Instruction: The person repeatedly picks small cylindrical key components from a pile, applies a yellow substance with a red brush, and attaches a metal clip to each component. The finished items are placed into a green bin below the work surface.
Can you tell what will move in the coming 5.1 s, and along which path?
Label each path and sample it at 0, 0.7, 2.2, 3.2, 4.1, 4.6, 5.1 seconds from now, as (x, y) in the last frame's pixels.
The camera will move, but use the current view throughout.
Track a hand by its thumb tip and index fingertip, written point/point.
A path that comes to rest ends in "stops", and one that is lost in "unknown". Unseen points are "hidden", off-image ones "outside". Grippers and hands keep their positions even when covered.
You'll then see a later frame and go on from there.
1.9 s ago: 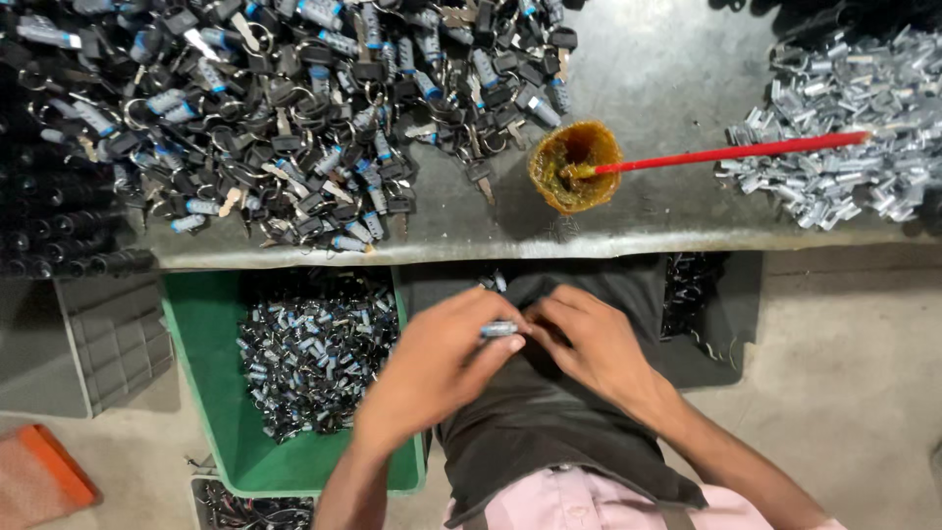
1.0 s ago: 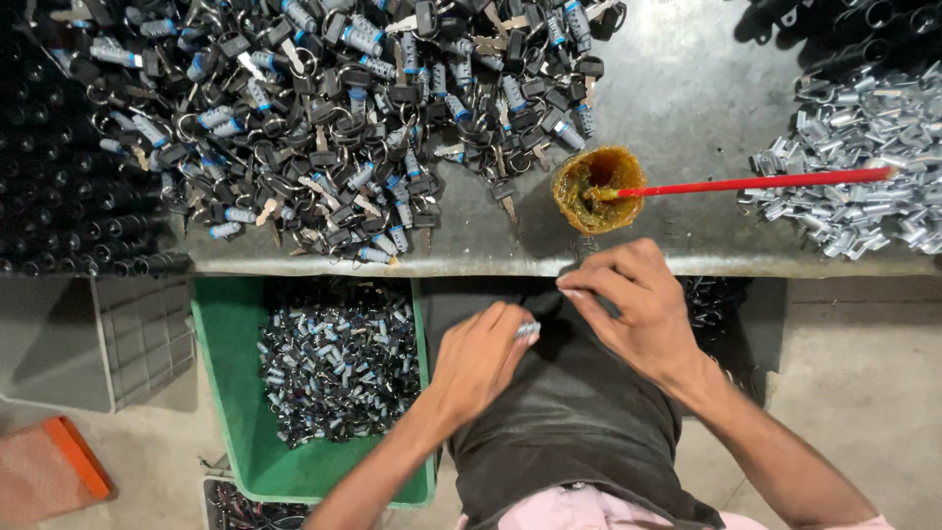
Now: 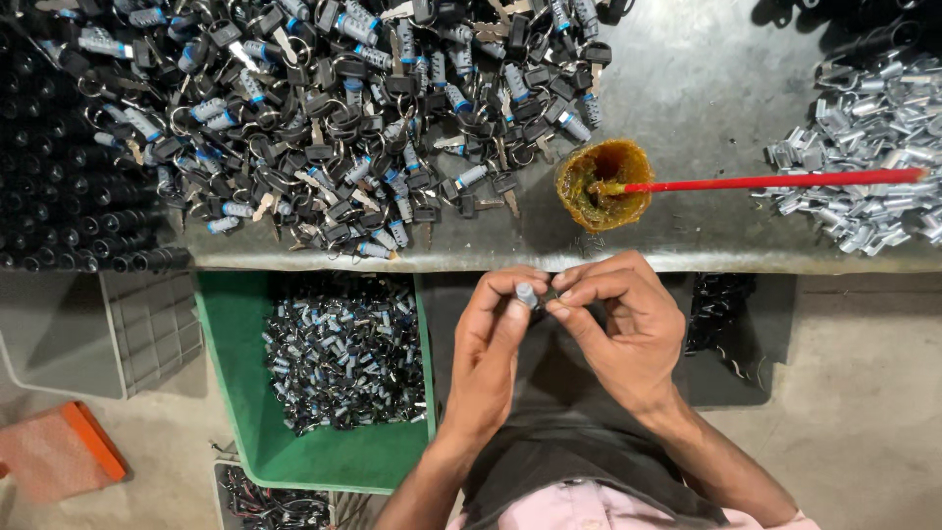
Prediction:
lock cylinder with keys: (527, 296) (542, 316) hidden hidden hidden hidden hidden
lock cylinder with keys: (469, 175) (469, 175) (469, 175) (538, 303) (547, 312) (538, 309) (483, 275)
left hand: (515, 304)/(530, 292) (518, 304)/(547, 305) (455, 250)/(444, 228) (530, 310)/(548, 295) (543, 321)/(558, 298) (540, 319)/(544, 295) (487, 284)/(493, 260)
right hand: (556, 307)/(571, 299) (560, 328)/(584, 291) (572, 285)/(570, 250) (557, 315)/(565, 303) (563, 325)/(574, 316) (558, 319)/(561, 311) (569, 294)/(559, 275)

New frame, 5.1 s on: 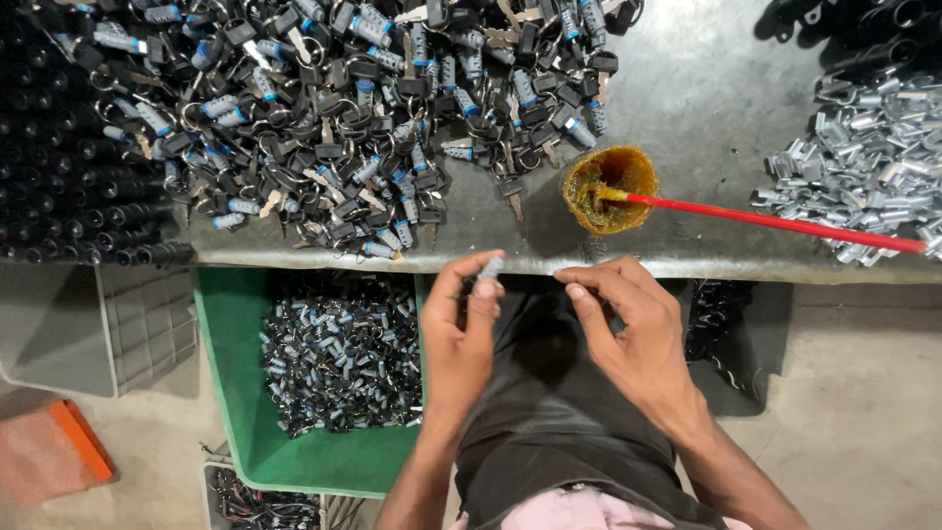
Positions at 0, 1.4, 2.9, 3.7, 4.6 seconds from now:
lock cylinder with keys: (489, 271) (490, 217) (492, 219) (500, 211) (508, 281)
left hand: (492, 280)/(498, 257) (503, 210)/(482, 199) (505, 223)/(490, 203) (506, 223)/(492, 198) (499, 296)/(510, 269)
right hand: (573, 292)/(564, 273) (582, 355)/(592, 359) (428, 333)/(432, 325) (447, 349)/(447, 337) (531, 292)/(543, 281)

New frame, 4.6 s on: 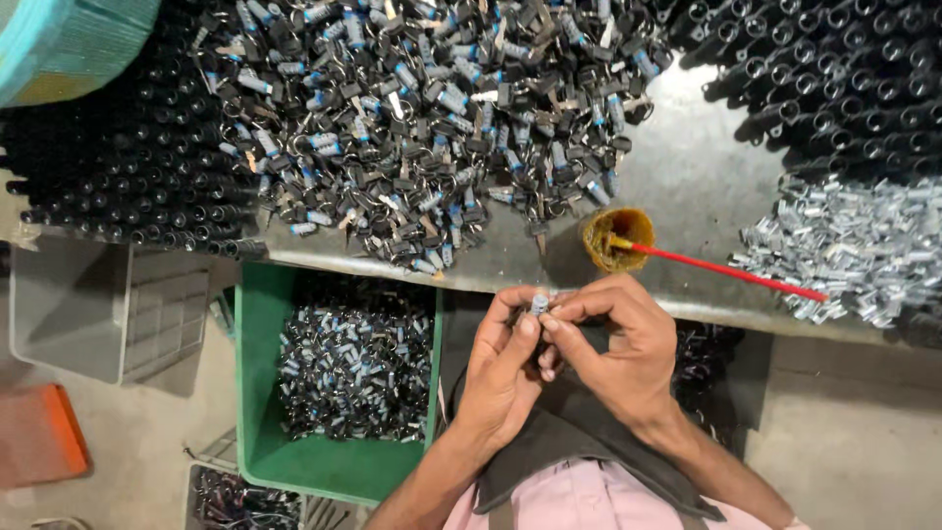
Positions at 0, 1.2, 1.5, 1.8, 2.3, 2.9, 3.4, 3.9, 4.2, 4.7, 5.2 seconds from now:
red brush: (718, 269) (757, 297) (731, 242) stops
lock cylinder with keys: (540, 306) (583, 275) (473, 350) hidden hidden hidden hidden hidden hidden hidden hidden
lock cylinder with keys: (502, 194) (502, 194) (502, 194) (502, 194) (496, 183) (546, 302) (561, 305) (575, 294) (584, 301) (589, 310) (585, 313)
left hand: (527, 320)/(536, 301) (564, 279)/(578, 277) (466, 351)/(490, 331) (443, 296)/(438, 287) (499, 208)/(502, 201) (576, 307)/(575, 310) (576, 309)/(567, 309) (581, 303)/(586, 279) (576, 310)/(585, 293) (577, 316)/(593, 306) (578, 321)/(588, 308)
right hand: (553, 319)/(565, 311) (749, 279)/(746, 276) (628, 325)/(628, 303) (595, 318)/(598, 285) (581, 318)/(587, 281) (591, 322)/(596, 310) (591, 325)/(598, 314) (603, 322)/(608, 318) stops

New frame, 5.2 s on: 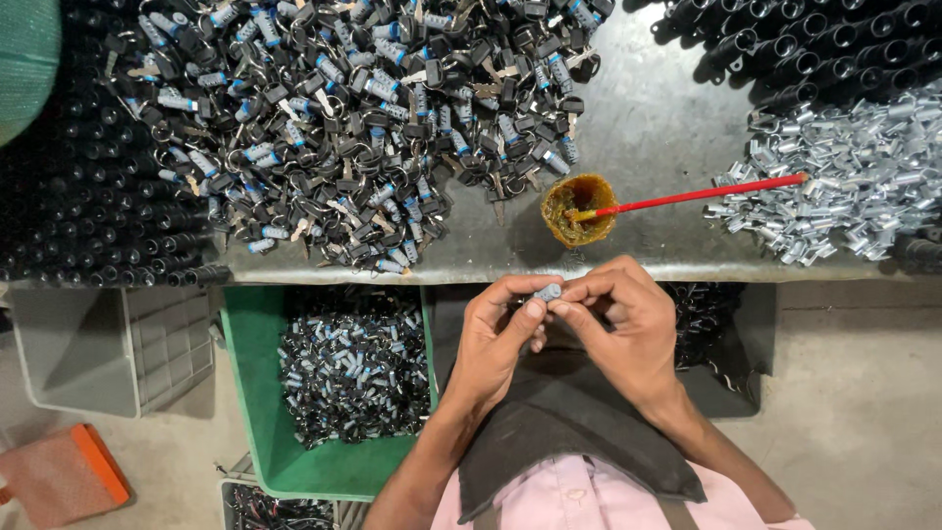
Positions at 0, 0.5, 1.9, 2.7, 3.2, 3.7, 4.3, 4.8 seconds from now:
red brush: (689, 196) (689, 196) (689, 196) (720, 251) (694, 206) stops
lock cylinder with keys: (546, 294) (550, 298) (565, 336) (543, 246) (380, 365) hidden hidden hidden
lock cylinder with keys: hidden hidden hidden hidden hidden hidden (463, 175) (494, 280)
left hand: (540, 304)/(552, 288) (540, 306)/(556, 289) (545, 334)/(571, 325) (520, 253)/(540, 245) (373, 370)/(404, 342) (527, 136)/(497, 122) (494, 216)/(483, 196) (496, 291)/(508, 276)
right hand: (560, 305)/(568, 297) (563, 310)/(576, 302) (583, 335)/(628, 294) (699, 238)/(701, 234) (537, 297)/(531, 257) (545, 308)/(550, 297) (574, 308)/(582, 307) (572, 313)/(574, 306)

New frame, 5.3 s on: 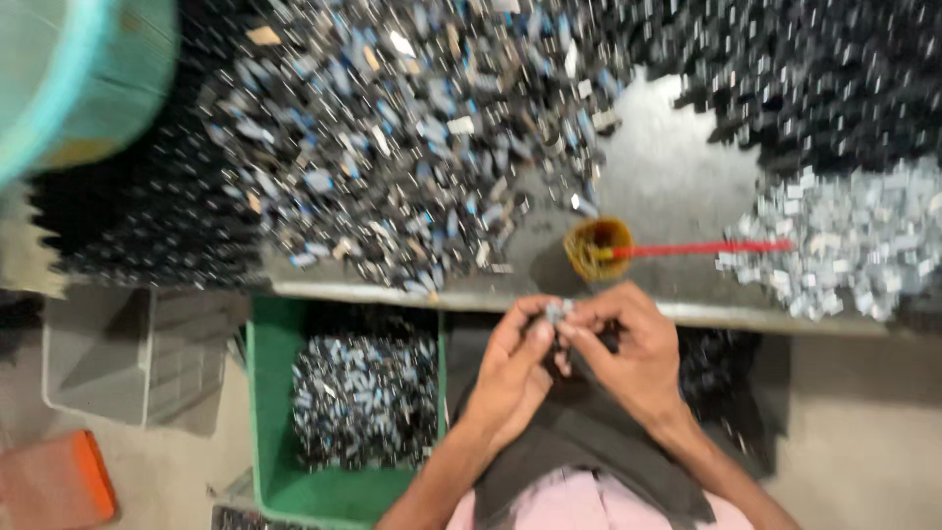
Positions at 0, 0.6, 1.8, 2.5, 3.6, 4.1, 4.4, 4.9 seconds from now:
red brush: (695, 247) (695, 247) (735, 285) (679, 212) stops
lock cylinder with keys: (555, 314) (562, 328) (534, 323) hidden hidden hidden hidden hidden
loose metal key: hidden hidden hidden (624, 342) (666, 383) outside hidden hidden
left hand: (546, 333)/(553, 310) (549, 328)/(569, 318) (529, 338)/(544, 313) (527, 208)/(518, 195) (574, 164)/(568, 152) (578, 203)/(579, 176) (576, 191)/(572, 172) (546, 162)/(541, 144)
right hand: (569, 327)/(578, 319) (575, 341)/(598, 317) (718, 268)/(718, 263) (595, 338)/(577, 327) (665, 370)/(637, 350) outside unknown

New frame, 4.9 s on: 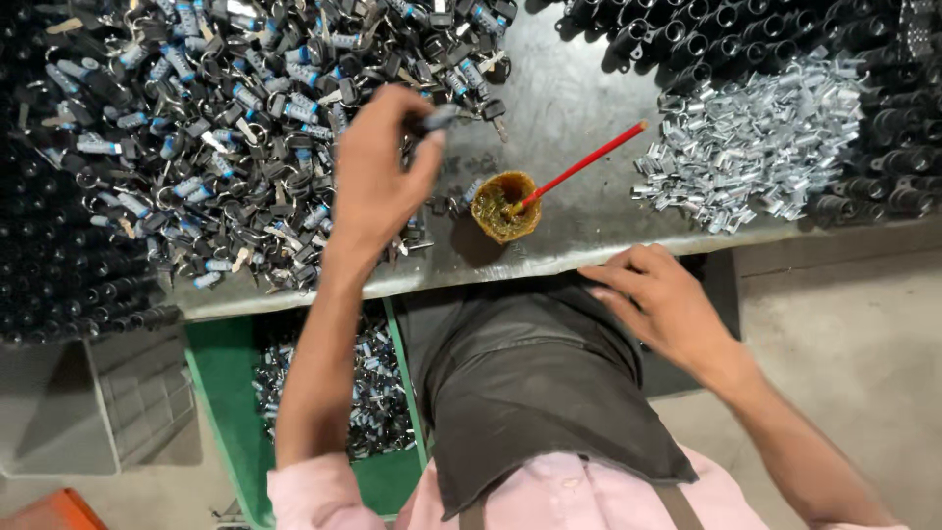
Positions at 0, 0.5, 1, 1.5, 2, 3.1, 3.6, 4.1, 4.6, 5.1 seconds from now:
red brush: (580, 165) (580, 165) (580, 165) (580, 165) (580, 165) (580, 165) (580, 165) (580, 165) (573, 203) (607, 237)
lock cylinder with keys: (437, 119) (429, 303) (468, 304) (473, 316) (483, 311) (424, 300) (454, 295) (480, 307) (462, 295) (468, 262)
left hand: (433, 140)/(422, 121) (437, 315)/(434, 297) (467, 319)/(469, 296) (465, 322)/(471, 306) (486, 326)/(497, 303) (429, 309)/(431, 285) (448, 309)/(455, 285) (468, 318)/(484, 301) (452, 308)/(453, 292) (450, 278)/(465, 265)
right hand: (598, 294)/(587, 264) (581, 277)/(579, 238) (529, 313)/(527, 302) (494, 318)/(501, 309) (529, 299)/(534, 301) (493, 289)/(488, 249) (489, 309)/(490, 300) (490, 322)/(504, 311) (569, 205)/(570, 186) (615, 230)/(614, 229)

